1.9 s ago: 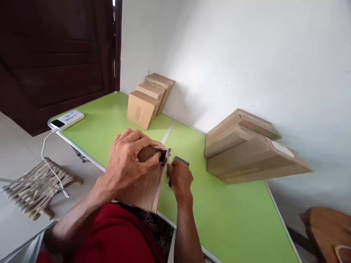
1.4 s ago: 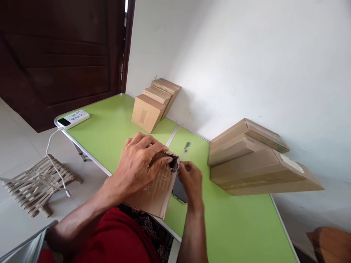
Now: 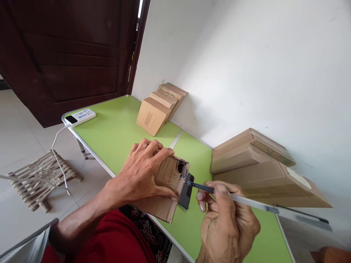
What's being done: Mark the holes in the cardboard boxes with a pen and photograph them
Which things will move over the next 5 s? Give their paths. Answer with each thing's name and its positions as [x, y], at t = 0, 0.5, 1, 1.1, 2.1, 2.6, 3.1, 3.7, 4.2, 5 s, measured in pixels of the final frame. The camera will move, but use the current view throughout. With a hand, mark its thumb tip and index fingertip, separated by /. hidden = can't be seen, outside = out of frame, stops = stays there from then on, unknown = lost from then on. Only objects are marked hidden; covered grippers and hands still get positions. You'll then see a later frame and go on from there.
cardboard box with torn corner hole: [166, 188] [165, 188] [164, 189] [165, 191] [169, 195] [164, 185] [168, 194] [170, 193] [170, 196] [164, 193]
black smartphone: [186, 191] [186, 191] [186, 191] [189, 185] [258, 242] [233, 236] [216, 231] [188, 187] stops
left hand: [178, 198]/[174, 155] [175, 198]/[172, 156] [174, 197]/[172, 157] [174, 198]/[173, 159] [175, 199]/[173, 157] [157, 182]/[172, 165] [172, 202]/[173, 161] [174, 201]/[174, 159] [173, 195]/[174, 160] [170, 193]/[169, 157]

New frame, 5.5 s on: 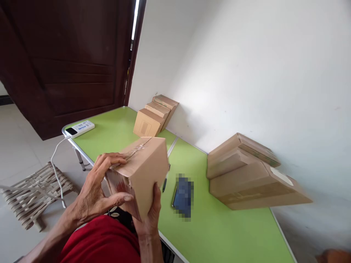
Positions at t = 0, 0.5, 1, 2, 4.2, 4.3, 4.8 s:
cardboard box with torn corner hole: [140, 175] [302, 247] [279, 229] [253, 209] stops
flat cardboard box with round hole and white label: [147, 123] [147, 123] [147, 123] [149, 126] [190, 208] [189, 208] [165, 218]
left hand: [134, 192]/[128, 162] outside/[246, 192] [240, 215]/[241, 193] [156, 127]/[151, 119] [162, 207]/[160, 162] [160, 206]/[159, 163] [153, 173]/[153, 166]
right hand: [159, 181]/[140, 172] [208, 234]/[257, 251] [224, 227]/[261, 244] [170, 174]/[169, 174] [188, 224]/[210, 207] [189, 227]/[206, 208] [194, 208]/[186, 193]

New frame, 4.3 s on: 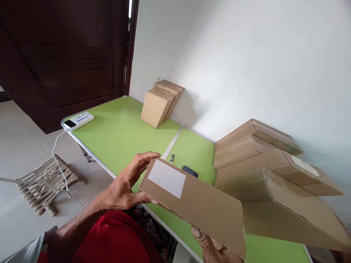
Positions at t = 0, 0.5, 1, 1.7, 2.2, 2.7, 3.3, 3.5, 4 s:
black and clear pen: [172, 159] [172, 159] [172, 159] [172, 159] [172, 159] [172, 159] [172, 159] [170, 165] [189, 174]
flat cardboard box with round hole and white label: [193, 202] [167, 211] [161, 186] [143, 203] [144, 224] [140, 232] [139, 218] [136, 203] [142, 196]
left hand: [160, 203]/[159, 155] [153, 165]/[154, 158] [139, 154]/[143, 150] [142, 172]/[141, 153] [152, 190]/[152, 165] [145, 198]/[143, 171] [138, 184]/[135, 165] [131, 173]/[129, 160] [134, 175]/[129, 156]
right hand: [193, 221]/[212, 201] [198, 202]/[190, 186] [192, 202]/[184, 189] [166, 207]/[168, 195] [161, 190]/[180, 185] [155, 195]/[173, 191] [178, 174]/[175, 178] [165, 166]/[170, 175] [188, 170]/[186, 173]

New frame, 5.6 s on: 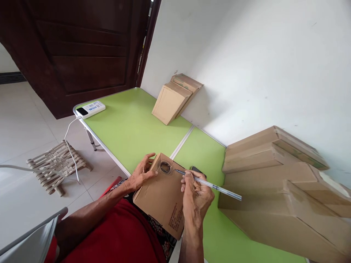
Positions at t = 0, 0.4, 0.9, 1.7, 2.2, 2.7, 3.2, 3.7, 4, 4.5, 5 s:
black and clear pen: [208, 184] [216, 150] [183, 156] [188, 156] stops
black smartphone: [197, 172] [197, 172] [197, 172] [201, 188] [216, 210] [170, 183] [172, 186] [188, 187] [224, 180] [201, 178] [199, 177]
right hand: [187, 170]/[184, 172] [199, 148]/[195, 155] [178, 158]/[180, 162] [189, 189]/[195, 194] [212, 217]/[203, 203] [170, 193]/[170, 175] [171, 195]/[170, 176] [191, 196]/[180, 178] [227, 180]/[214, 176] [202, 174]/[198, 179] [196, 180]/[200, 183]

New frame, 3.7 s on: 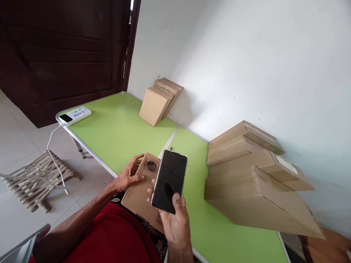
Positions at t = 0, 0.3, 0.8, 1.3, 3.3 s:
black smartphone: [169, 181] [202, 172] [186, 173] stops
flat cardboard box with round hole and white label: [145, 194] [152, 192] [152, 192] [151, 192] [272, 208]
left hand: [145, 177]/[146, 156] [145, 177]/[145, 156] [145, 176]/[145, 156] [145, 176]/[145, 156] [161, 107]/[147, 102]
right hand: [175, 190]/[167, 175] [207, 172]/[198, 170] [188, 170]/[185, 175] [183, 176]/[188, 179] [216, 199]/[217, 191]

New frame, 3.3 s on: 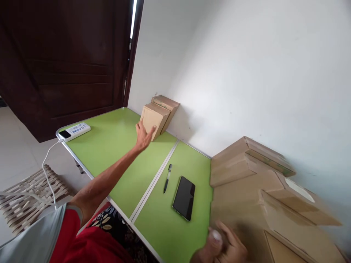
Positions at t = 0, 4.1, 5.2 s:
plain cardboard box with punctured corner: [154, 121] [152, 188] [139, 197]
left hand: [157, 124]/[144, 119] [124, 162]/[132, 160] [133, 173]/[122, 185]
right hand: [217, 232]/[219, 221] [197, 199]/[176, 176] unknown

